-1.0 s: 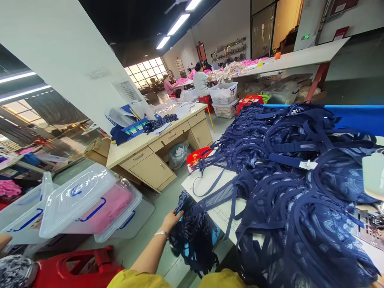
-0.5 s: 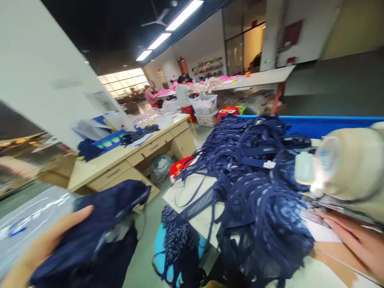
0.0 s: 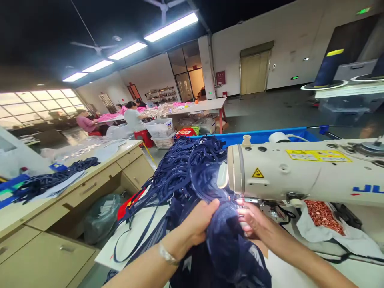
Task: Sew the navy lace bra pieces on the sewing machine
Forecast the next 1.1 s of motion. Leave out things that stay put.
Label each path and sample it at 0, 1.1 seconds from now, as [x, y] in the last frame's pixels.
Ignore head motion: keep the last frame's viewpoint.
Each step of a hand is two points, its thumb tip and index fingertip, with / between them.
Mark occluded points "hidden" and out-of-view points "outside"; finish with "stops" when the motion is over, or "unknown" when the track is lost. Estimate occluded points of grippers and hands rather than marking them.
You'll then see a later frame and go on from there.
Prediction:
navy lace bra piece bundle: [223, 228] [237, 230]
left hand: [225, 199]/[228, 201] [239, 195]/[237, 183]

